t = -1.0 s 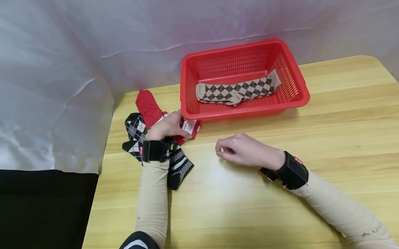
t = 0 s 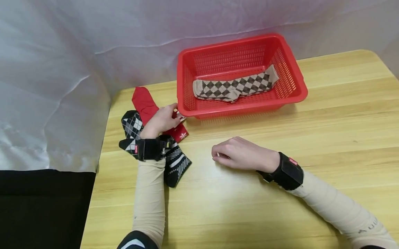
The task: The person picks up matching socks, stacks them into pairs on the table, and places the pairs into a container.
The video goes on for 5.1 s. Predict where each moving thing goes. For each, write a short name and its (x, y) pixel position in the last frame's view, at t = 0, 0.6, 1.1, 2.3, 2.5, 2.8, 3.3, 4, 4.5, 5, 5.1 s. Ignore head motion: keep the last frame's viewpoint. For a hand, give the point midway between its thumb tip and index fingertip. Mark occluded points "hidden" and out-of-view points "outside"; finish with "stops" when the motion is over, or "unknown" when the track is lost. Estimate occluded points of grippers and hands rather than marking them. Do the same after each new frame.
red Santa sock: (178, 129) (168, 116) (167, 108) (222, 146) (224, 146) (226, 146) (228, 147) (235, 141) stops
left hand: (179, 115) (155, 99) (160, 85) (233, 137) (230, 136) (231, 135) (234, 140) (225, 139) (213, 137) (209, 136) (208, 135)
right hand: (214, 159) (215, 158) (221, 147) (238, 123) (243, 122) (239, 128) (239, 134) (253, 129) (255, 129) stops

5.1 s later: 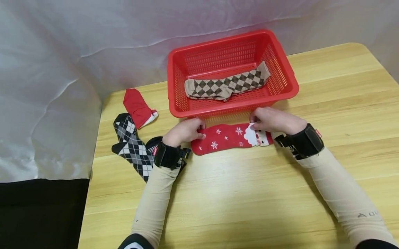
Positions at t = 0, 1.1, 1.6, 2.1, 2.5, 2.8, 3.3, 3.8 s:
left hand: (202, 136) (219, 140) (214, 141) (209, 139) (207, 139) (210, 142) stops
right hand: (250, 128) (241, 136) (243, 136) (249, 131) (251, 134) stops

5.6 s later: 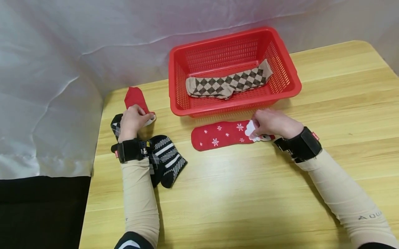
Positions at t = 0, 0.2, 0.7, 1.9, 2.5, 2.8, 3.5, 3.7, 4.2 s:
red Santa sock: (137, 102) (137, 103) (144, 107) (189, 126) (214, 146) (219, 144) (221, 140) (222, 141) (223, 145)
left hand: (146, 116) (145, 117) (136, 99) (178, 122) (202, 152) (207, 152) (217, 139) (219, 141) (220, 146)

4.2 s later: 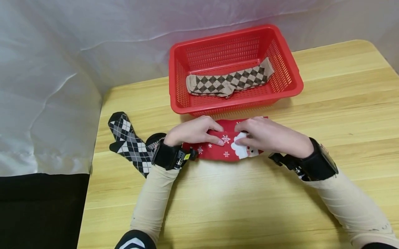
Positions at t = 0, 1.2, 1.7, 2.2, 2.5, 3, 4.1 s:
red Santa sock: (224, 144) (226, 133) stops
left hand: (221, 145) (210, 129) (208, 128) (207, 128) (208, 129) (205, 129) (215, 139)
right hand: (236, 144) (246, 126) (250, 124) (253, 123) (253, 125) (253, 126) (242, 128)

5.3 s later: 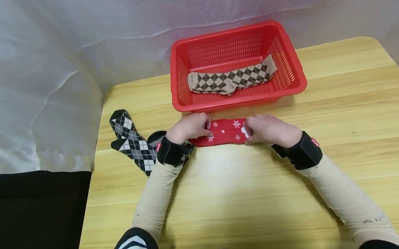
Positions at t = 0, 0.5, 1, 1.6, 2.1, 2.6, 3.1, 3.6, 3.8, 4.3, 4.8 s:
left hand: (209, 133) (225, 132) (210, 137) (199, 141) (208, 131) (219, 124) (209, 131) (204, 132) (204, 130) (203, 129) (199, 131)
right hand: (246, 140) (231, 130) (241, 131) (253, 134) (251, 130) (251, 125) (253, 123) (255, 122) (256, 121) (259, 123) (261, 120)

